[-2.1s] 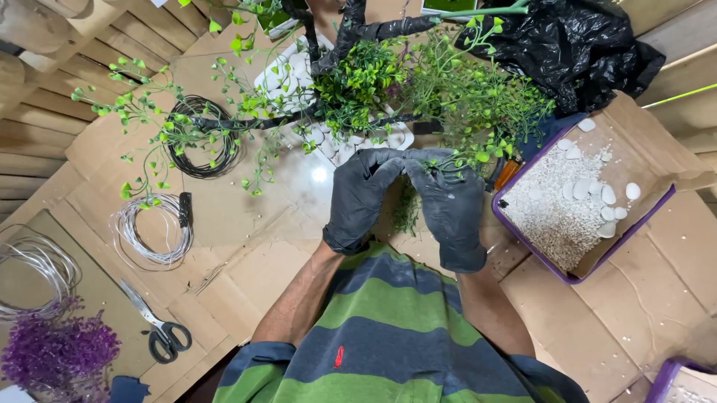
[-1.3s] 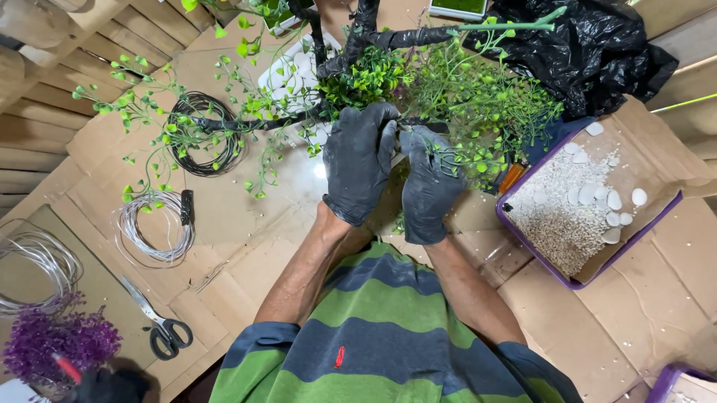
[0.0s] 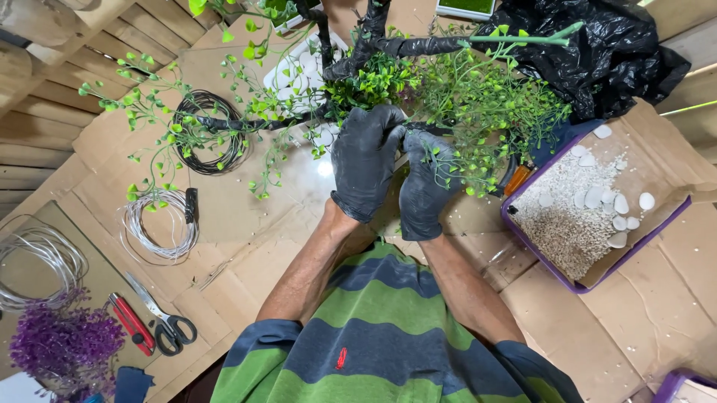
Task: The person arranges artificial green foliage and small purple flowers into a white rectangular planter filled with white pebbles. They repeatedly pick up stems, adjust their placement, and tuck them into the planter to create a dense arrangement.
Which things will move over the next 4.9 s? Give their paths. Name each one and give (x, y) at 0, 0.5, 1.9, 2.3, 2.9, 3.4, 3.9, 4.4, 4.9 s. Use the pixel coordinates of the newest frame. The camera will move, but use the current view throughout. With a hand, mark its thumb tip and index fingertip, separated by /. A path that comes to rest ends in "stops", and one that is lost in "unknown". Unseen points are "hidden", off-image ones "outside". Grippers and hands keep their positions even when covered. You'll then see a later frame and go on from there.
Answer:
green sprig with round lime leaves: (446, 168) (442, 174) (446, 176) (440, 179) (437, 181) (447, 171) (445, 168) (438, 170) (440, 181)
right hand: (402, 136)/(409, 137) (400, 134)/(408, 136) (401, 143)/(412, 143) (401, 137)/(410, 139) (407, 140)/(415, 139) (407, 147)/(415, 148) (410, 153)/(424, 155) stops

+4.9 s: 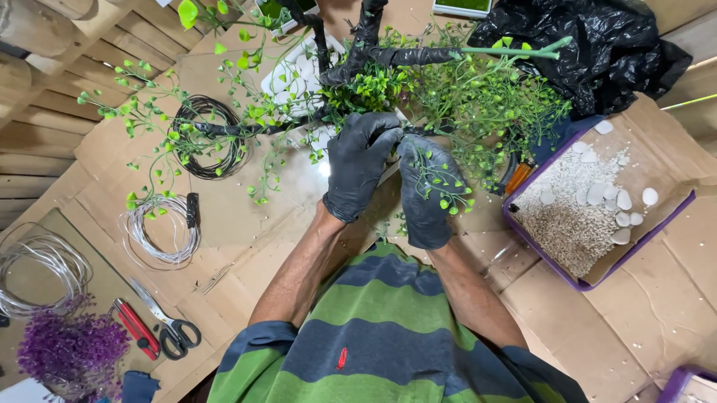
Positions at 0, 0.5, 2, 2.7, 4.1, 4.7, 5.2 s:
left hand: (396, 129)/(395, 122) (404, 129)/(402, 120) (396, 129)/(393, 121) (400, 129)/(396, 120) (381, 141)/(385, 128) (398, 215)/(399, 211) (411, 252)/(410, 254)
right hand: (409, 158)/(422, 153) (404, 147)/(416, 144) (391, 137)/(405, 134) (398, 147)/(410, 146) (415, 186)/(423, 177) (461, 200)/(468, 176) (454, 203)/(466, 194)

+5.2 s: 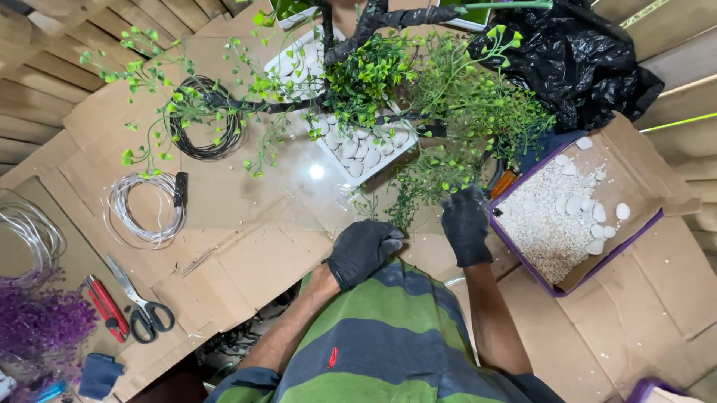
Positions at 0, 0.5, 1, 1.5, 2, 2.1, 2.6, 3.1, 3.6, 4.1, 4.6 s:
leafy green artificial stem: (401, 209) (401, 209) (401, 209) (418, 211) (405, 212) (400, 212) (408, 222) (416, 231) (420, 230) stops
left hand: (402, 237)/(400, 240) (398, 245)/(396, 245) (418, 228)/(422, 224) (414, 208)/(423, 210) (404, 207)/(403, 198) (401, 199)/(398, 194) (417, 218)/(407, 235) (428, 237)/(415, 248) (423, 234)/(424, 244) (426, 238)/(427, 243) (424, 230)/(426, 233)
right hand: (444, 201)/(456, 194) (454, 191)/(466, 186) (471, 186)/(485, 188) (434, 233)/(440, 223) (417, 231)/(422, 223) (422, 225)/(422, 219) (426, 226)/(439, 192) (419, 224)/(424, 202) (410, 231)/(418, 209) (431, 215)/(434, 197) (434, 210)/(437, 198)

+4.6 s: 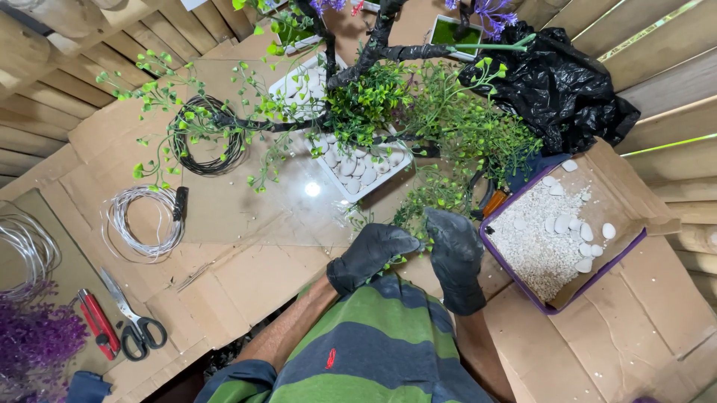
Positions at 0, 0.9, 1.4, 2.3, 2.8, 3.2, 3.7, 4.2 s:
leafy green artificial stem: (416, 242) (411, 224) (413, 226) (416, 223) (420, 221) (417, 234) (428, 238) (434, 228)
left hand: (417, 244)/(419, 246) (406, 226)/(407, 239) (412, 219)/(418, 222) (411, 220)/(412, 228) (411, 212)/(409, 234) (419, 222)/(423, 228) (430, 232)/(435, 233) (429, 221)/(430, 234)
right hand: (427, 224)/(429, 213) (421, 220)/(429, 210) (423, 218)/(432, 207) (431, 220)/(442, 208) (458, 225)/(465, 205) (426, 226)/(438, 211) (442, 226)/(454, 224) (449, 223)/(452, 216)

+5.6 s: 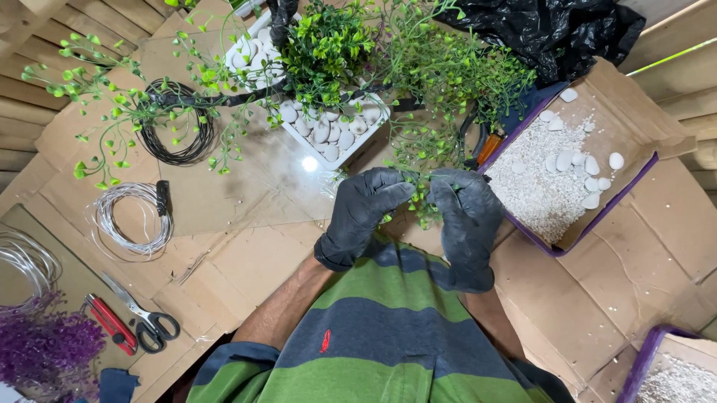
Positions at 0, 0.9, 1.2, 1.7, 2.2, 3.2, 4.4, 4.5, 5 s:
leafy green artificial stem: (418, 198) (412, 202) (411, 203) (410, 207) (415, 204) (421, 213) (383, 190) (379, 188) (361, 175)
left hand: (415, 181)/(411, 191) (417, 195)/(411, 187) (411, 196)/(413, 197) (415, 192)/(408, 183) (411, 195)/(410, 195) (412, 205)/(414, 200) (367, 193)/(378, 181) (378, 190)/(381, 172) (387, 189)/(386, 183)
right hand: (434, 180)/(436, 177) (424, 185)/(428, 184) (419, 189)/(422, 190) (409, 196)/(415, 192) (436, 181)/(440, 179) (448, 175)/(455, 172) (396, 237)/(398, 232) (397, 224)/(398, 214) (413, 215)/(415, 203)

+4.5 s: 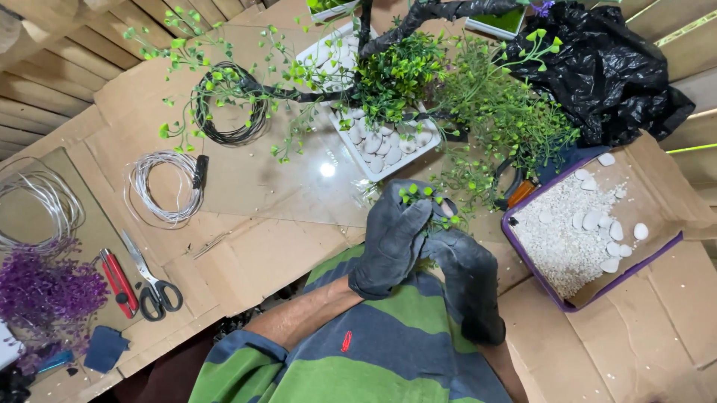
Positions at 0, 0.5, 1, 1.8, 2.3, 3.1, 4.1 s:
leafy green artificial stem: (428, 207) (416, 191) (383, 199) (430, 169) (406, 185) (459, 218) (475, 214)
left hand: (437, 209)/(440, 193) (438, 210)/(438, 204) (383, 209)/(382, 208) (431, 178)/(428, 179) (419, 193)/(421, 195) (443, 231)/(442, 220) (431, 228)/(433, 218)
right hand: (432, 245)/(435, 236) (449, 239)/(452, 229) (442, 263)/(450, 231) (478, 193)/(475, 181) (488, 201)/(494, 192) (442, 232)/(454, 223) (467, 220)/(473, 217)

